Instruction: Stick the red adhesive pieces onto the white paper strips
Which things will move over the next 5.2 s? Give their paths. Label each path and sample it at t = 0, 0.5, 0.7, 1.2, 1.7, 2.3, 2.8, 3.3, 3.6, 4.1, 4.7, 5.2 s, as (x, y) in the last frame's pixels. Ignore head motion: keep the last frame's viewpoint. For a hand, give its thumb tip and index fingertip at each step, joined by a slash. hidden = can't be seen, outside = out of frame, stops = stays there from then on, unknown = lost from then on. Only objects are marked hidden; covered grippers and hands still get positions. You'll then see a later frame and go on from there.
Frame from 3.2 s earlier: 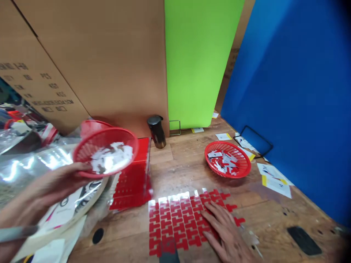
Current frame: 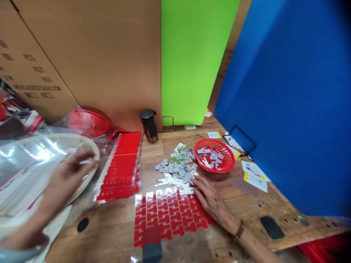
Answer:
pile of white paper strips: (177, 169) (177, 169) (170, 170) stops
white paper strip: hidden hidden hidden hidden (190, 187) (200, 186) (185, 232) (190, 236) (190, 242) (181, 207) (187, 192) (187, 191)
right hand: (197, 192)/(191, 182) (180, 184)/(174, 184) (177, 161)/(175, 156) (164, 163)/(166, 156) (195, 189)/(195, 188) (202, 188)/(204, 189) (195, 232)/(191, 224) (199, 242)/(195, 234) (200, 246)/(195, 239) (210, 196)/(206, 196) (205, 193)/(201, 195) (207, 196)/(205, 200)

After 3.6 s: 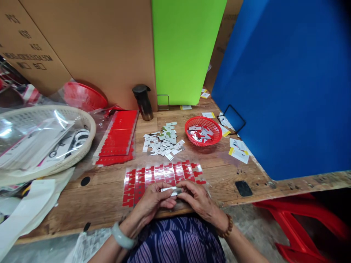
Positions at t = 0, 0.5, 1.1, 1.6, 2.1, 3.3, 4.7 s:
white paper strip: (172, 191) (168, 169) (175, 160) (175, 159) (175, 160) (169, 188) (170, 187)
red adhesive piece: hidden hidden hidden (186, 163) (189, 166) (174, 189) (175, 187)
left hand: (177, 190)/(174, 190) (171, 169)/(169, 166) (178, 159)/(176, 157) (179, 160)/(176, 157) (178, 160)/(175, 157) (175, 196)/(173, 184) (176, 194)/(174, 183)
right hand: (180, 194)/(176, 191) (194, 162)/(191, 162) (191, 161)/(187, 163) (192, 163)/(189, 166) (194, 166)/(195, 167) (180, 187)/(181, 190) (182, 186)/(182, 190)

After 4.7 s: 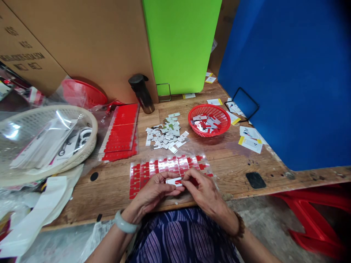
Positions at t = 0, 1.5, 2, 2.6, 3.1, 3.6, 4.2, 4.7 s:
white paper strip: (174, 181) (171, 180) (172, 181) (167, 182) (166, 184) (169, 181) hidden hidden
left hand: (180, 189)/(178, 177) (181, 184)/(177, 177) (181, 184)/(177, 177) (175, 185)/(171, 178) (173, 185)/(171, 179) (175, 181)/(173, 174) (171, 187)/(176, 177) (166, 183)/(167, 172)
right hand: (186, 181)/(186, 185) (185, 179)/(183, 182) (185, 179)/(183, 182) (188, 171)/(186, 171) (174, 176)/(175, 184) (175, 182)/(179, 180) (186, 144)/(184, 141) (185, 146)/(187, 145)

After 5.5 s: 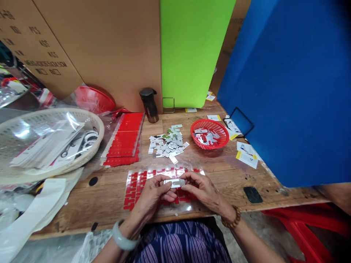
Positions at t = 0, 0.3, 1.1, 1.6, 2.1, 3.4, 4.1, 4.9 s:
white paper strip: (174, 183) (173, 186) (178, 173) (180, 169) (180, 169) (177, 185) stops
red adhesive piece: hidden hidden hidden hidden (191, 174) (182, 186) stops
left hand: (176, 182)/(172, 182) (177, 185)/(174, 184) (181, 173)/(178, 171) (184, 168)/(180, 167) (183, 169)/(179, 167) (182, 190)/(180, 180) (184, 190)/(182, 180) (184, 186)/(179, 180)
right hand: (183, 186)/(180, 182) (182, 188)/(179, 182) (200, 177)/(195, 178) (195, 176)/(193, 177) (196, 175)/(192, 177) (188, 184)/(190, 187) (189, 185)/(190, 187) (187, 186)/(187, 190)

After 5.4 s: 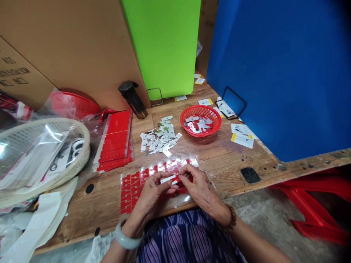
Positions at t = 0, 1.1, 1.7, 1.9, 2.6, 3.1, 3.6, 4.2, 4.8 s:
white paper strip: (168, 179) (166, 180) (169, 179) (185, 143) hidden hidden hidden hidden hidden
white paper strip: (167, 153) (167, 153) (167, 153) (167, 153) (162, 157) (160, 160) (165, 177) (172, 179) (173, 174)
red adhesive piece: (175, 180) (173, 181) (175, 181) (188, 147) hidden hidden hidden hidden hidden
left hand: (177, 181)/(172, 175) (174, 182)/(170, 177) (173, 177)/(171, 172) (168, 173)/(166, 169) (163, 175)/(162, 173) (159, 169)/(160, 165) (166, 174)/(167, 178) (174, 181)/(173, 183) (177, 174)/(175, 172)
right hand: (182, 176)/(181, 179) (182, 170)/(179, 170) (176, 174)/(179, 178) (188, 149)/(189, 152) (170, 158)/(168, 157) (165, 163)/(167, 164) (169, 175)/(169, 167) (180, 178)/(178, 168) (193, 188)/(190, 189)

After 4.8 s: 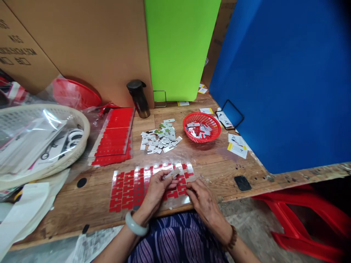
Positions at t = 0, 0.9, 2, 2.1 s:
white paper strip: (172, 175) (174, 175) (171, 184) (171, 184)
red adhesive piece: hidden (184, 190) (176, 184) (176, 184)
left hand: (176, 175)/(174, 173) (178, 176)/(175, 173) (176, 189)/(174, 179) (176, 188)/(175, 179)
right hand: (190, 191)/(186, 191) (190, 192)/(188, 197) (181, 182)/(183, 184) (181, 182)/(183, 185)

